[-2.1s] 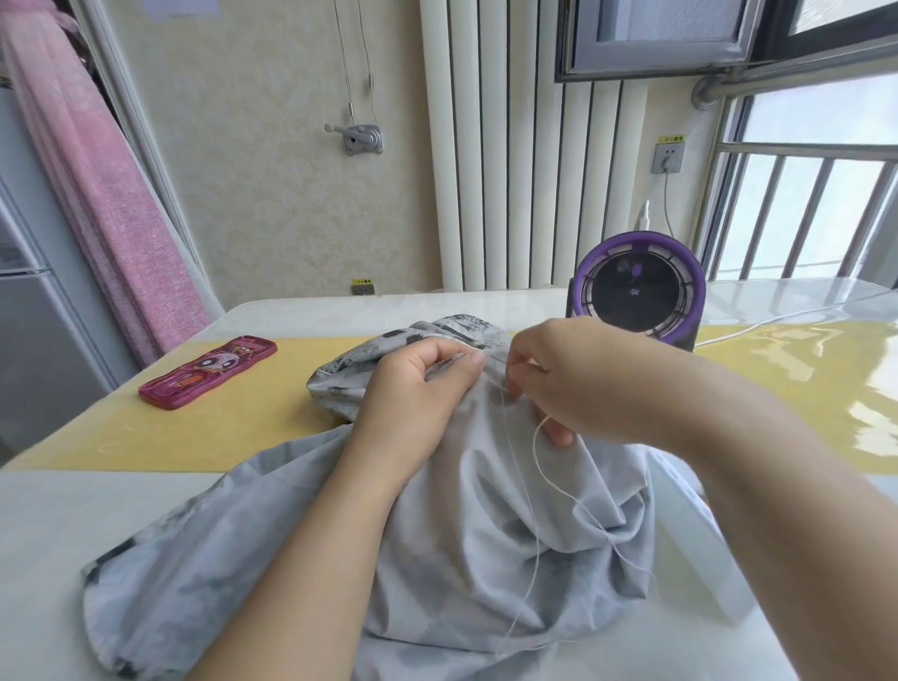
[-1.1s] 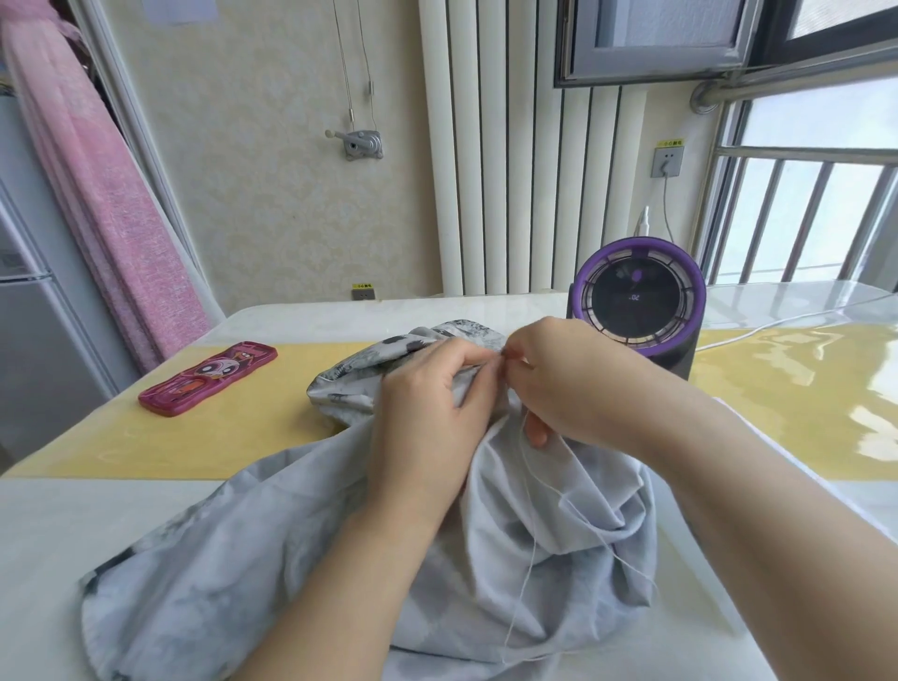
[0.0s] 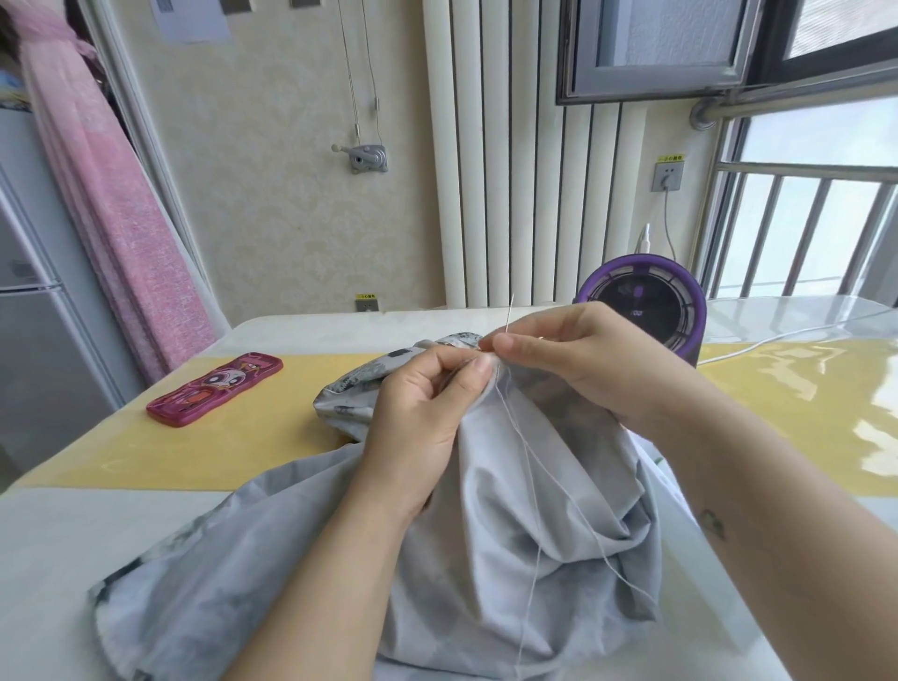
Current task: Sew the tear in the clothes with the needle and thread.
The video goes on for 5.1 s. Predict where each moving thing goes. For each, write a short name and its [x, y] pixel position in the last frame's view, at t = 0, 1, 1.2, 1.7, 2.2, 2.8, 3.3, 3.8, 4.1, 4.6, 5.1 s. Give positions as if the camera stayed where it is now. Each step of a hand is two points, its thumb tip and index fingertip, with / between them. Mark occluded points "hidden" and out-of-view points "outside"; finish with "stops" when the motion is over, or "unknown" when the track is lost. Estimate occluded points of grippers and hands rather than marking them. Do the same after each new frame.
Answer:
sewing needle with white thread: [508, 320] [533, 288] [569, 252] [556, 254] [511, 308] [506, 369] [505, 369] [499, 365] [499, 363] [495, 363] [482, 355]
left hand: [500, 358]/[501, 366] [501, 369]/[495, 371] [492, 365]/[496, 369] [489, 370]/[493, 375] [488, 368]/[489, 375] [476, 375]/[487, 374] [480, 377]/[489, 375] [477, 373]/[491, 370] [491, 372]/[494, 369] [480, 376]/[493, 372] [482, 371]/[491, 365]
right hand: [483, 342]/[477, 356] [532, 303]/[535, 328] [561, 267]/[558, 284] [554, 267]/[546, 293] [517, 312]/[523, 321] [521, 359]/[496, 364] [531, 361]/[497, 368] [521, 362]/[496, 373] [516, 363]/[489, 374] [520, 360]/[486, 371] [491, 361]/[477, 371]

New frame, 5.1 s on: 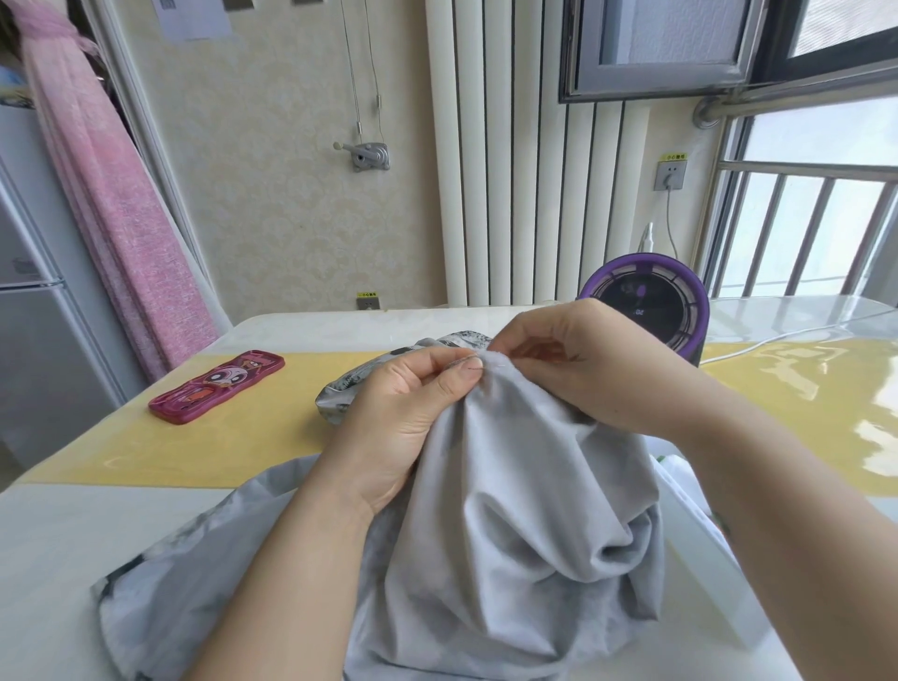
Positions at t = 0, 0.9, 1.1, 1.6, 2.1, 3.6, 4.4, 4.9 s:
sewing needle with white thread: [485, 354] [557, 247] [492, 357] [505, 343] [523, 340] [496, 359] [549, 329] [491, 357]
left hand: [486, 370]/[495, 364] [468, 373]/[486, 372] [461, 369]/[471, 367] [466, 371]/[476, 365] [465, 369]/[474, 367] [472, 366]/[483, 362] [467, 381]/[475, 376] [461, 370]/[469, 371]
right hand: [494, 360]/[481, 370] [532, 255]/[542, 266] [487, 367]/[490, 381] [469, 367]/[484, 384] [470, 374]/[491, 384] [479, 390]/[494, 408] [525, 374]/[554, 374] [497, 341]/[476, 352]

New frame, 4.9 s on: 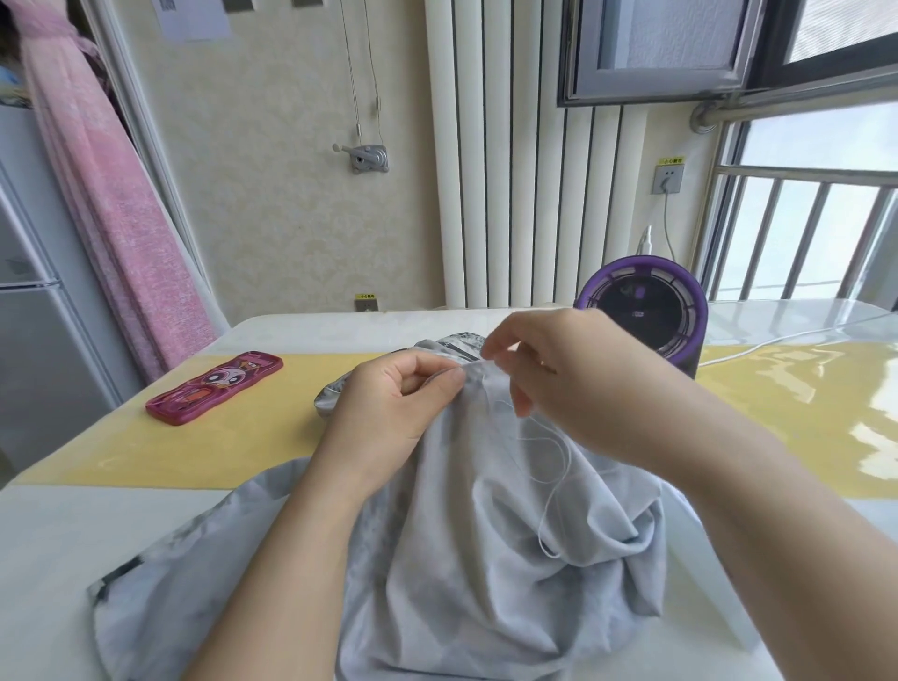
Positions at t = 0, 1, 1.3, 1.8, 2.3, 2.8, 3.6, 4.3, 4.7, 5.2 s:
sewing needle with white thread: [491, 358] [494, 379] [489, 373] [485, 376] [470, 335] [572, 253] [574, 262] [605, 239] [505, 288] [501, 349]
left hand: [460, 371]/[469, 372] [468, 369]/[474, 371] [478, 371]/[489, 373] [470, 358]/[477, 358] [482, 364]/[491, 366] [487, 371]/[486, 368] [471, 365]/[479, 365] [477, 366]/[480, 367] [471, 367]/[481, 369] [480, 382]/[487, 382]
right hand: [497, 342]/[476, 353] [506, 371]/[493, 366] [496, 371]/[488, 360] [476, 396]/[469, 382] [481, 332]/[481, 370] [558, 253]/[551, 302] [570, 265]/[576, 297] [588, 247]/[584, 271] [510, 297]/[516, 336] [518, 346]/[499, 368]

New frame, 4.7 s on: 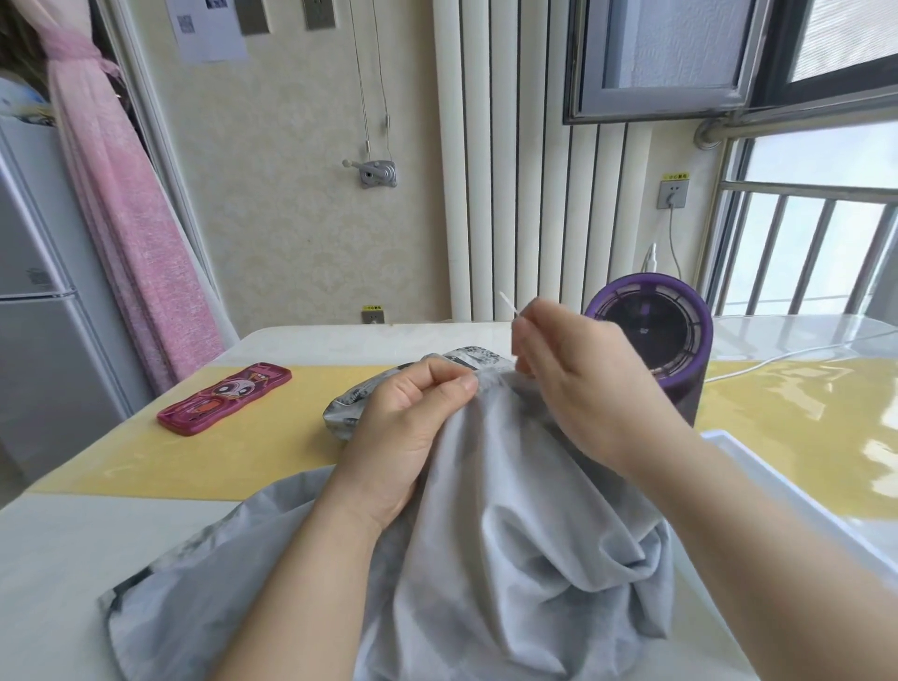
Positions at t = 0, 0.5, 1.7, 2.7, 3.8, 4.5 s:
sewing needle with white thread: [512, 306] [508, 365] [499, 385] [473, 376] [502, 376] [505, 379]
left hand: [479, 383]/[489, 386] [487, 398]/[495, 398] [487, 391]/[495, 389] [482, 379]/[498, 376] [473, 388]/[480, 390] [463, 389]/[469, 390]
right hand: [517, 316]/[522, 353] [525, 363]/[506, 384] [522, 382]/[483, 392] [468, 376]/[478, 380] [468, 398]/[480, 402] [467, 400]/[487, 411]

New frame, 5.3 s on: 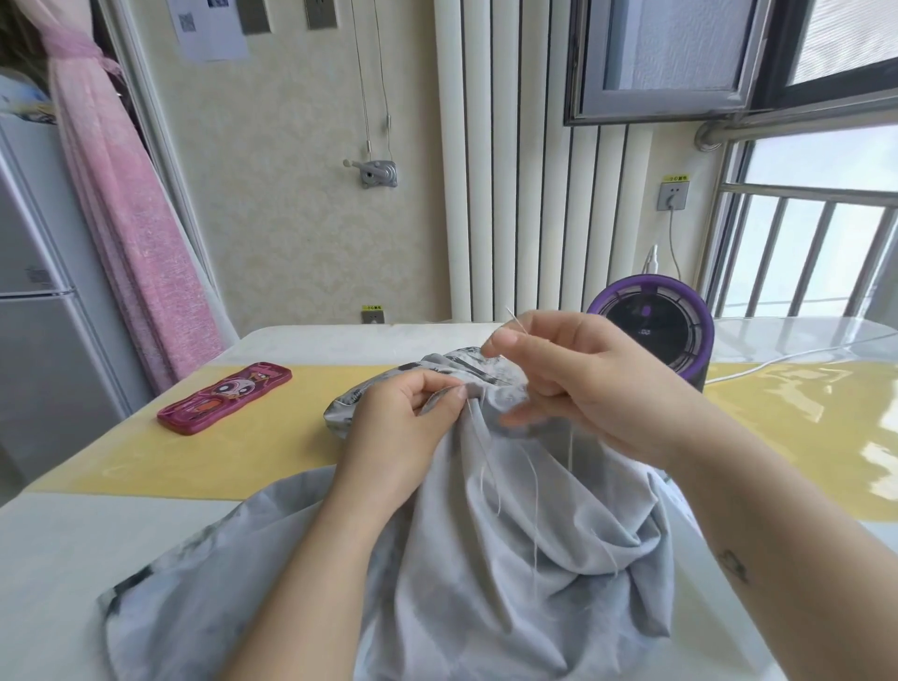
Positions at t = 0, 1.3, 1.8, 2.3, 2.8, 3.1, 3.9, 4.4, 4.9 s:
sewing needle with white thread: [511, 322] [522, 360] [527, 319] [496, 415] [498, 415] [500, 413] [473, 394] [494, 362] [560, 280]
left hand: [463, 387]/[474, 387] [480, 403]/[487, 397] [479, 393]/[485, 395] [473, 393]/[477, 392] [475, 394]/[478, 392] [479, 395]/[485, 395] [471, 369]/[483, 372] [493, 378]/[502, 376] [484, 380]/[496, 376]
right hand: [486, 340]/[492, 366] [512, 383]/[525, 383] [515, 334]/[506, 338] [506, 399]/[506, 418] [509, 403]/[509, 422] [510, 404]/[507, 423] [469, 403]/[465, 395] [488, 336]/[491, 382] [557, 280]/[537, 340]

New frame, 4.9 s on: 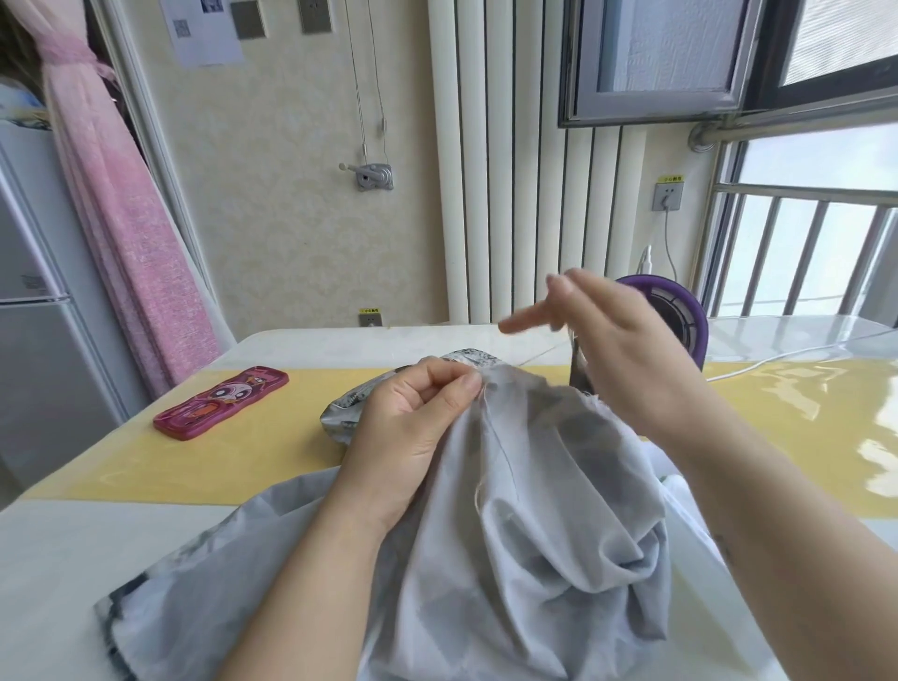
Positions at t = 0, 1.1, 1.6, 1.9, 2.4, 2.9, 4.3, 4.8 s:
sewing needle with white thread: [553, 281] [548, 284] [504, 338] [507, 370] [510, 406] [502, 400] [467, 392] [465, 390]
left hand: [478, 381]/[490, 377] [478, 382]/[490, 378] [489, 397]/[493, 398] [500, 424]/[501, 416] [495, 416]/[499, 414] [493, 416]/[497, 410] [478, 397]/[492, 393] [469, 399]/[478, 397]
right hand: [550, 281]/[530, 341] [548, 287]/[519, 333] [503, 340]/[521, 366] [509, 370]/[534, 398] [529, 394]/[501, 401] [519, 399]/[491, 415] [494, 375]/[480, 360] [474, 391]/[463, 394]

